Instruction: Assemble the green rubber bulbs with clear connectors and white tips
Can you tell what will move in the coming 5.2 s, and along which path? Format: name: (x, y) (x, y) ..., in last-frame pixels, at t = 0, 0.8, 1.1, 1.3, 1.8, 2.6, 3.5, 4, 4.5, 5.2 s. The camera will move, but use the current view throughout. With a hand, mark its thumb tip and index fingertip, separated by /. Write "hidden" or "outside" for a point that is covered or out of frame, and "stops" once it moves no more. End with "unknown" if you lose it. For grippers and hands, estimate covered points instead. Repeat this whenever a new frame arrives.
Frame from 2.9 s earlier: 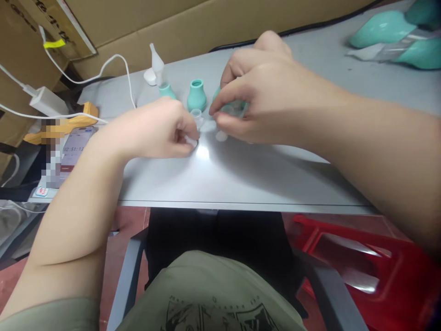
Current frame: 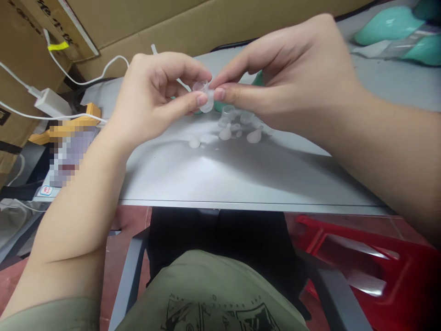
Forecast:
clear plastic connector: (203, 97) (205, 95) (209, 82) (214, 86) (214, 92) (215, 93) (212, 88) (224, 72) (233, 58) (229, 66)
small white valve cap: (211, 95) (210, 93) (214, 79) (213, 84) hidden hidden hidden hidden (225, 61) (225, 65)
green rubber bulb: (200, 93) (200, 93) (200, 93) (200, 93) (200, 93) (200, 93) (200, 93) (200, 93) (197, 94) (195, 103)
left hand: (214, 111)/(212, 82) (207, 126)/(212, 83) (201, 116)/(209, 68) (205, 119)/(212, 73) (217, 114)/(214, 85) (216, 115)/(214, 86) (214, 113)/(218, 38) (219, 93)/(210, 38) (194, 105)/(195, 99) (189, 103)/(191, 100)
right hand: (214, 89)/(208, 91) (214, 90)/(210, 92) (213, 96)/(212, 87) (216, 94)/(219, 89) (219, 102)/(225, 93) (221, 102)/(229, 94) (219, 99)/(222, 91) (224, 85)/(198, 58) (205, 87)/(224, 47) (204, 94)/(224, 59)

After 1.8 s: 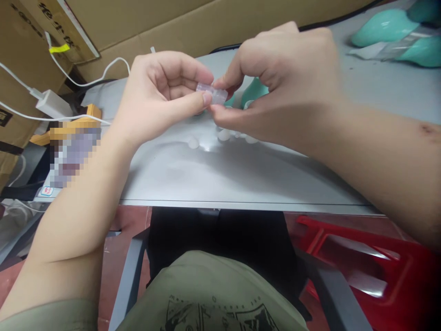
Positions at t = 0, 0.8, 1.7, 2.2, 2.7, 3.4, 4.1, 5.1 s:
clear plastic connector: (212, 94) (213, 95) (209, 90) (221, 74) (229, 61) (226, 68) (221, 67) (223, 73)
green rubber bulb: (197, 109) (197, 109) (197, 109) (197, 109) (196, 96) (194, 104) (195, 102) (191, 94)
left hand: (214, 115)/(212, 87) (213, 116)/(212, 88) (212, 115)/(215, 42) (216, 95)/(207, 41) (193, 106)/(194, 100) (188, 104)/(189, 101) (206, 100)/(198, 94) (201, 97)/(203, 94)
right hand: (217, 103)/(223, 95) (219, 104)/(226, 96) (217, 100)/(220, 93) (221, 87)/(196, 61) (203, 89)/(221, 50) (201, 95)/(221, 62) (202, 84)/(223, 54) (200, 91)/(233, 63)

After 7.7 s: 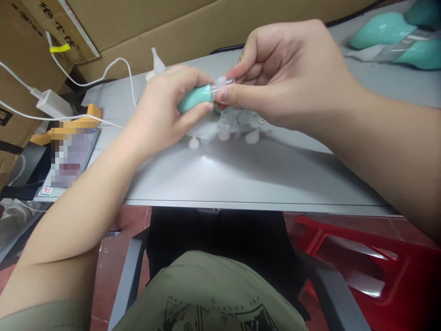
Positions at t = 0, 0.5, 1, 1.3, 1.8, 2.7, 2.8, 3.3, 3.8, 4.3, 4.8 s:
white nozzle tip: (194, 142) (194, 142) (194, 142) (201, 130) (219, 103) (219, 83) (219, 84) (220, 88) (218, 92) (216, 96) (217, 98)
clear plastic connector: (222, 88) (215, 83) (201, 80) (202, 89) (197, 92) (201, 91) (201, 92) (201, 93) (202, 96) (203, 98) (203, 100)
small white valve cap: (221, 81) (213, 77) (197, 75) (199, 83) (195, 88) (196, 87) (196, 88) (196, 89) (197, 92) (199, 95) (199, 96)
green rubber bulb: (194, 98) (188, 96) (179, 96) (181, 99) (177, 101) (178, 102) (178, 102) (178, 102) (179, 104) stops
left hand: (203, 104)/(212, 100) (209, 99)/(209, 99) (217, 99)/(197, 94) (212, 104)/(197, 100) (216, 102)/(194, 104) (215, 97)/(199, 104) (218, 96)/(199, 104) (213, 101)/(201, 106) (216, 104)/(200, 109) (218, 109)/(204, 113) (214, 109)/(204, 115)
right hand: (199, 108)/(238, 85) (205, 107)/(226, 76) (200, 146)/(194, 141) (203, 144)/(204, 154) (209, 114)/(209, 104) (206, 99)/(211, 74) (207, 98)/(211, 76) (206, 101)/(210, 80) (210, 94)/(209, 83) (210, 107)/(215, 90) (213, 102)/(213, 92)

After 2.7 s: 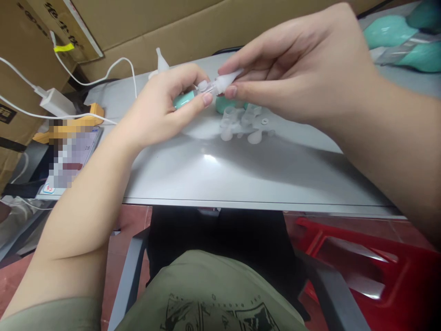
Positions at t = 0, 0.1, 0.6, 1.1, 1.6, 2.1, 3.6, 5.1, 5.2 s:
white nozzle tip: (226, 82) (226, 83) (226, 87) (225, 91) (223, 96) (223, 97) (223, 95) (190, 57) (192, 58)
clear plastic connector: (207, 90) (207, 90) (207, 92) (208, 94) (209, 97) (209, 98) (214, 98) (191, 73) (192, 73)
small white valve cap: (203, 85) (203, 87) (203, 87) (204, 91) (205, 93) (205, 95) hidden hidden hidden
green rubber bulb: (184, 100) (184, 100) (183, 101) (185, 103) (185, 105) (185, 105) hidden (195, 100) (194, 100)
left hand: (222, 96)/(205, 103) (226, 95)/(205, 103) (220, 100)/(206, 105) (223, 103)/(206, 108) (225, 107)/(210, 112) (221, 108)/(209, 114) (215, 110)/(204, 98) (181, 84)/(195, 55) (176, 89)/(193, 42)
right hand: (214, 97)/(218, 73) (215, 96)/(218, 75) (214, 99)/(217, 79) (218, 92)/(215, 82) (216, 105)/(221, 89) (219, 101)/(219, 90) (214, 102)/(220, 107) (241, 69)/(235, 82) (241, 70)/(236, 83)

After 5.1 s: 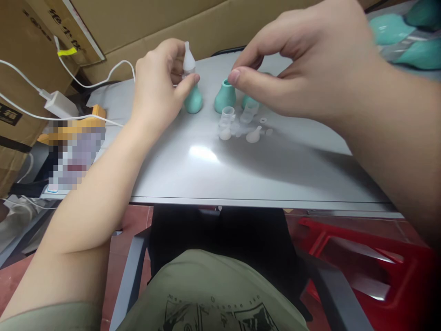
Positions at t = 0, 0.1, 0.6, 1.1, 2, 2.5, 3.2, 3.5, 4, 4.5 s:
green rubber bulb: (194, 100) (193, 101) (193, 90) stops
white nozzle tip: (225, 133) (225, 133) (225, 133) (227, 132) (217, 102) (215, 95) stops
small clear valve insert: (238, 134) (238, 134) (238, 134) (236, 131) (231, 111) (226, 92) (222, 89) stops
left hand: (181, 86)/(194, 58) (175, 90)/(191, 45) (179, 93)/(207, 36) (216, 132)/(234, 127) (214, 106)/(202, 104) (233, 99)/(195, 99) (234, 109)/(215, 85) (223, 112)/(214, 85) (215, 119)/(214, 86) (222, 120)/(221, 91)
right hand: (236, 70)/(232, 83) (237, 72)/(232, 84) (235, 117)/(239, 120) (245, 129)/(243, 134) (244, 96)/(234, 103) (226, 92)/(222, 93) (218, 93)/(221, 84) (219, 90)/(218, 85) (217, 88)/(220, 86) (216, 96)/(224, 81)

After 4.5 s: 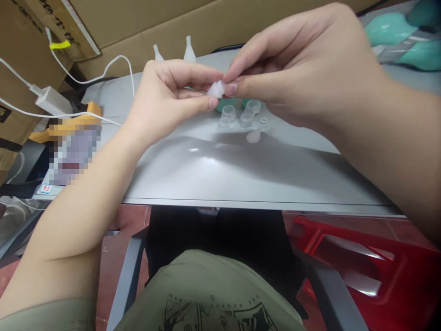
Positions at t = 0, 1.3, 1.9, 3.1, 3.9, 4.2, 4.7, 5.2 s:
white nozzle tip: (216, 90) (219, 97) (220, 103) (218, 134) (215, 135) stops
clear plastic connector: (228, 115) (228, 115) (228, 115) (228, 115) (219, 116) (218, 115) (216, 108) (217, 101)
small white valve cap: (234, 124) (234, 124) (234, 124) (234, 124) hidden hidden (226, 102) (222, 92)
left hand: (222, 120)/(221, 89) (214, 134)/(217, 95) (230, 118)/(223, 104) (216, 140)/(220, 134) (208, 114)/(217, 117) (206, 111)/(214, 114) (223, 100)/(211, 106) (221, 94)/(210, 98)
right hand: (216, 93)/(225, 78) (210, 108)/(230, 87) (209, 110)/(228, 91) (238, 108)/(239, 113) (235, 116)/(238, 125) (237, 119)/(242, 127) (230, 97)/(224, 102) (226, 82)/(217, 87)

